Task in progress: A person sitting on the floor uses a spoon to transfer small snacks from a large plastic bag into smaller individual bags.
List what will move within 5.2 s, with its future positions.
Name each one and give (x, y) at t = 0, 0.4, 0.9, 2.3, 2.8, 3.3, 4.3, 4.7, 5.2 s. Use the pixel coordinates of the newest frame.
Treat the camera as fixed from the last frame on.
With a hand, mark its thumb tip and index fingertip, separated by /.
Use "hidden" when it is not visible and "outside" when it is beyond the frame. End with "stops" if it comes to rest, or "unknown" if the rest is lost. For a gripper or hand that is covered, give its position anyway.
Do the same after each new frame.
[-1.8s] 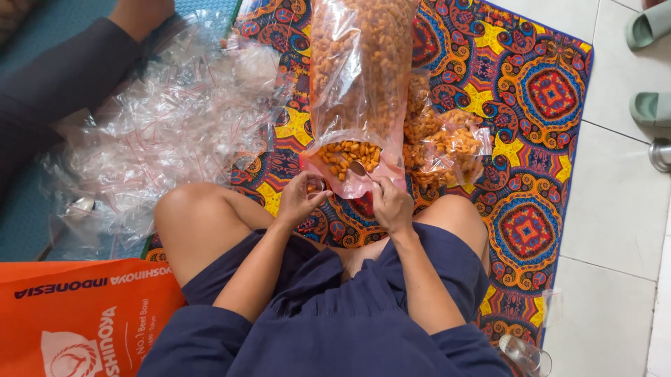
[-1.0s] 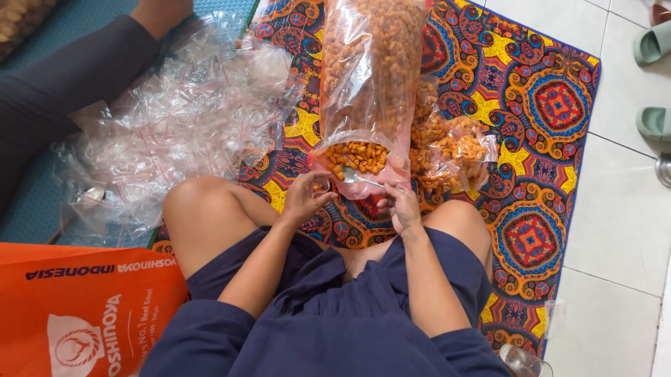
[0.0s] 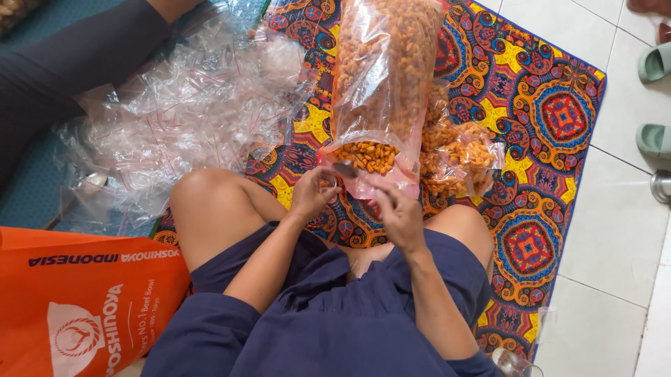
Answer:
metal spoon: (359, 177) (366, 171) (361, 171) (348, 196) (359, 165) (355, 170) (358, 174) stops
right hand: (381, 193)/(369, 183) (378, 186)/(374, 176) (376, 184)/(373, 176) (361, 207)/(348, 198) (366, 178)/(362, 165) (375, 183)/(371, 177) (376, 186)/(371, 181) (382, 184)/(377, 180) (390, 181)/(382, 176)

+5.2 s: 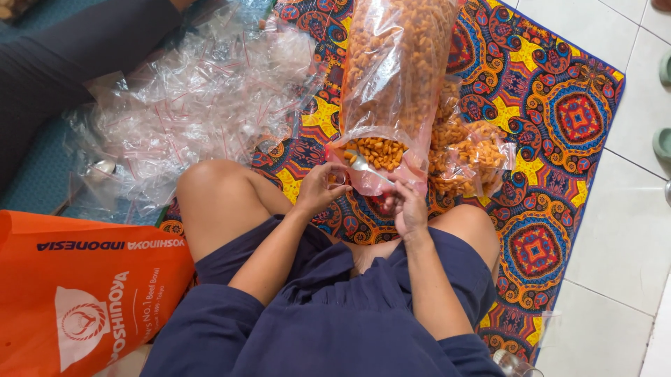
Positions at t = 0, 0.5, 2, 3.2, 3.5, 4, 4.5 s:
metal spoon: (371, 171) (370, 186) (363, 166) (371, 192) (359, 194) (369, 159) (361, 167)
right hand: (399, 181)/(391, 176) (395, 188)/(386, 183) (379, 179)/(375, 171) (401, 193)/(392, 191) (365, 194)/(362, 198) (381, 170)/(377, 164) (382, 174)/(374, 170)

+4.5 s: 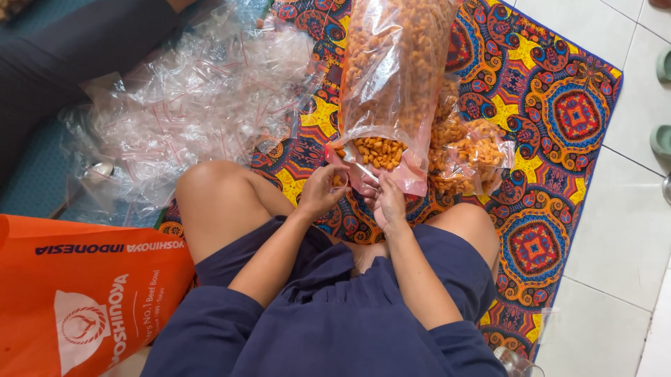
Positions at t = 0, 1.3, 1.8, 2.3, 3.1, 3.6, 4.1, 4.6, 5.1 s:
metal spoon: (361, 167) (365, 194) (384, 152) (367, 152) (365, 165) (375, 165) (373, 184) (369, 189) (366, 192)
small clear zip bag for snacks: (339, 181) (346, 194) (345, 191) (345, 188) (345, 188) (344, 187) (346, 187) (347, 194) (346, 198)
left hand: (350, 192)/(349, 170) (358, 207)/(361, 178) (357, 203)/(360, 178) (359, 195)/(364, 179) (357, 198)/(359, 177) (357, 200)/(358, 172) (358, 205)/(360, 180) (357, 208)/(361, 183) (357, 210)/(364, 184)
right hand: (381, 174)/(373, 169) (382, 198)/(371, 196) (402, 163)/(394, 158) (374, 164)/(372, 153) (387, 175)/(380, 169) (408, 175)/(398, 171) (410, 190)/(399, 184) (392, 200)/(382, 190) (380, 198)/(371, 196)

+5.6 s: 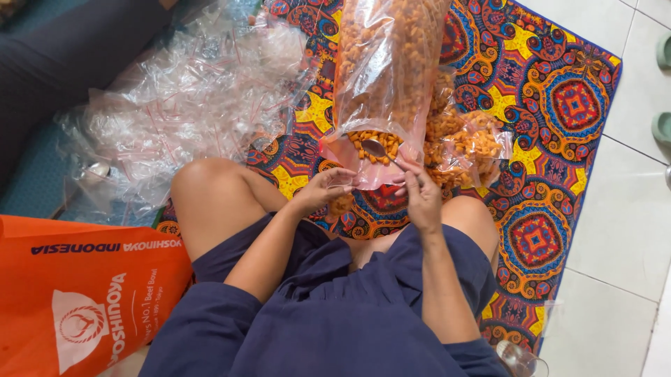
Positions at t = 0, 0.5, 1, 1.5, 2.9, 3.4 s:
metal spoon: (386, 156) (369, 153) stops
small clear zip bag for snacks: (340, 202) (342, 189) (381, 173) (373, 178) (370, 188) (371, 189)
left hand: (350, 189)/(353, 172) (344, 174)/(350, 155) (382, 179)/(378, 146) (377, 177)/(374, 160) (365, 175)/(367, 170) (368, 181)/(372, 180)
right hand: (408, 172)/(399, 161) (369, 184)/(376, 170) (372, 185)/(375, 172) (365, 187)/(368, 176) (384, 178)/(384, 173) (382, 178)/(382, 180)

